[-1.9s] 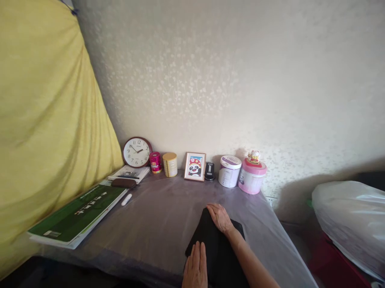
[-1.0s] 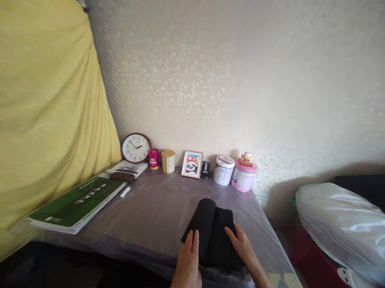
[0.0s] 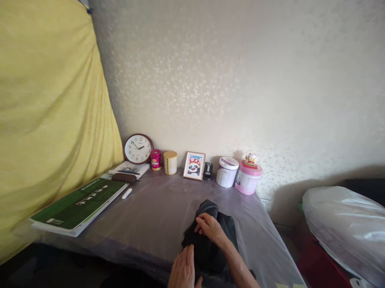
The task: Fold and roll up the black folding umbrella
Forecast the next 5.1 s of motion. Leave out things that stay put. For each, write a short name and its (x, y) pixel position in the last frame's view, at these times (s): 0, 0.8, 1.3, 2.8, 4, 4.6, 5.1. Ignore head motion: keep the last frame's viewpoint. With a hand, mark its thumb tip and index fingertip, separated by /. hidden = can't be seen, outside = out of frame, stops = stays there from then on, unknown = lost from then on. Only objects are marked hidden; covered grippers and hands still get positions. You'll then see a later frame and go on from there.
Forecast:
left hand: (193, 279)/(192, 247) (192, 262)/(203, 239) (194, 270)/(199, 236) (195, 278)/(198, 239) (197, 267)/(200, 238) (192, 279)/(197, 236) (193, 277)/(195, 235)
right hand: (198, 218)/(196, 222) (202, 220)/(197, 218) (218, 202)/(214, 201) (208, 205)/(208, 207) (198, 226)/(193, 228) (202, 204)/(198, 206) (233, 215)/(229, 220)

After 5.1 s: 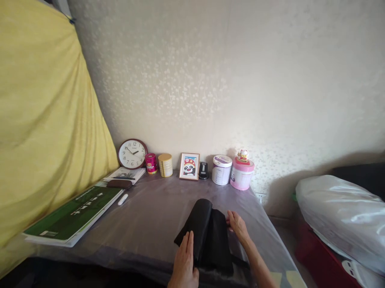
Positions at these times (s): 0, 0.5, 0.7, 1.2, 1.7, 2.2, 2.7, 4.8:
left hand: (191, 274)/(191, 233) (191, 273)/(191, 233) (191, 273)/(190, 233) (190, 277)/(190, 234) (191, 276)/(190, 238) (192, 265)/(191, 243) (190, 259)/(196, 235) (180, 253)/(184, 243)
right hand: (228, 211)/(225, 216) (224, 218)/(223, 226) (227, 220)/(226, 227) (210, 204)/(209, 210) (198, 205)/(198, 205) (193, 211)/(192, 218) (195, 220)/(189, 217) unknown

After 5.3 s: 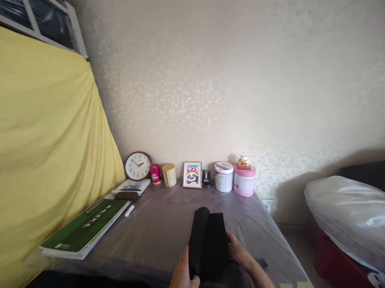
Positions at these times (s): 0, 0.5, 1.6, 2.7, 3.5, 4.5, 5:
left hand: (192, 280)/(189, 244) (193, 283)/(188, 246) (192, 285)/(187, 255) (195, 279)/(192, 246) outside/(191, 244) outside/(191, 248) (194, 278)/(195, 252)

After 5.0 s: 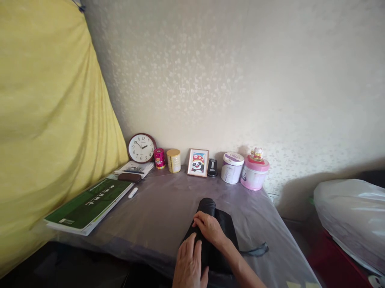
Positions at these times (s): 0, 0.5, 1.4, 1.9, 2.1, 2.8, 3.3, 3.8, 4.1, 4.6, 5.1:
left hand: (199, 266)/(201, 242) (199, 269)/(197, 235) (194, 275)/(197, 233) (195, 274)/(197, 233) (194, 275)/(197, 234) (193, 273)/(193, 241) (198, 265)/(200, 235) (195, 265)/(198, 234) stops
right hand: (196, 218)/(193, 222) (200, 216)/(193, 219) (237, 220)/(233, 222) (226, 220)/(225, 222) (218, 213)/(218, 217) (199, 212)/(198, 210) (197, 220)/(194, 223) (199, 216)/(193, 219) (201, 203)/(196, 206) (231, 213)/(226, 213) (220, 221)/(220, 219)

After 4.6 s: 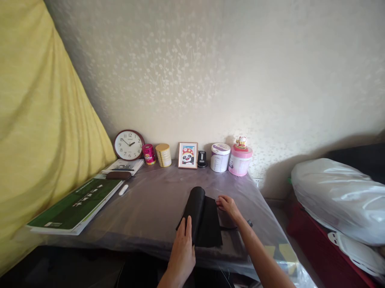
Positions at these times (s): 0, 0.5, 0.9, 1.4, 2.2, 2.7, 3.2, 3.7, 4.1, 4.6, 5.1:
left hand: (187, 245)/(189, 217) (187, 245)/(189, 216) (187, 247)/(188, 217) (186, 246)/(185, 214) (186, 246)/(184, 221) (186, 247)/(182, 221) (187, 243)/(183, 220) (187, 244)/(183, 219) (187, 243)/(182, 219) (187, 242)/(181, 219) (187, 243)/(183, 216)
right hand: (219, 197)/(216, 198) (209, 205)/(209, 204) (198, 201)/(199, 196) (190, 203)/(190, 196) (187, 209)/(183, 211) (192, 189)/(188, 191) (215, 197)/(210, 196) (203, 205)/(203, 201) (195, 204)/(195, 196) (189, 210)/(185, 205) (188, 226)/(179, 213)

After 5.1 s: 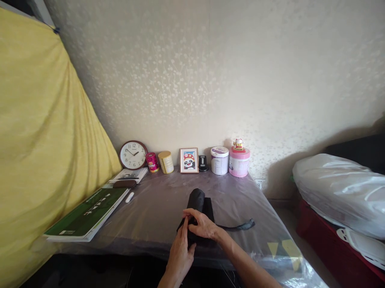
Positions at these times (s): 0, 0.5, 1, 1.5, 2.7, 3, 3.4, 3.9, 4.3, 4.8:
left hand: (191, 243)/(187, 218) (190, 244)/(187, 221) (190, 243)/(186, 221) (191, 242)/(186, 219) (189, 239)/(184, 219) stops
right hand: (191, 226)/(182, 214) (189, 207)/(184, 209) (197, 190)/(195, 189) (215, 200)/(212, 198) (198, 210)/(197, 208) (202, 208)/(201, 211) (198, 206)/(196, 201) (189, 206)/(187, 201) (188, 209)/(183, 206) (186, 204)/(180, 205)

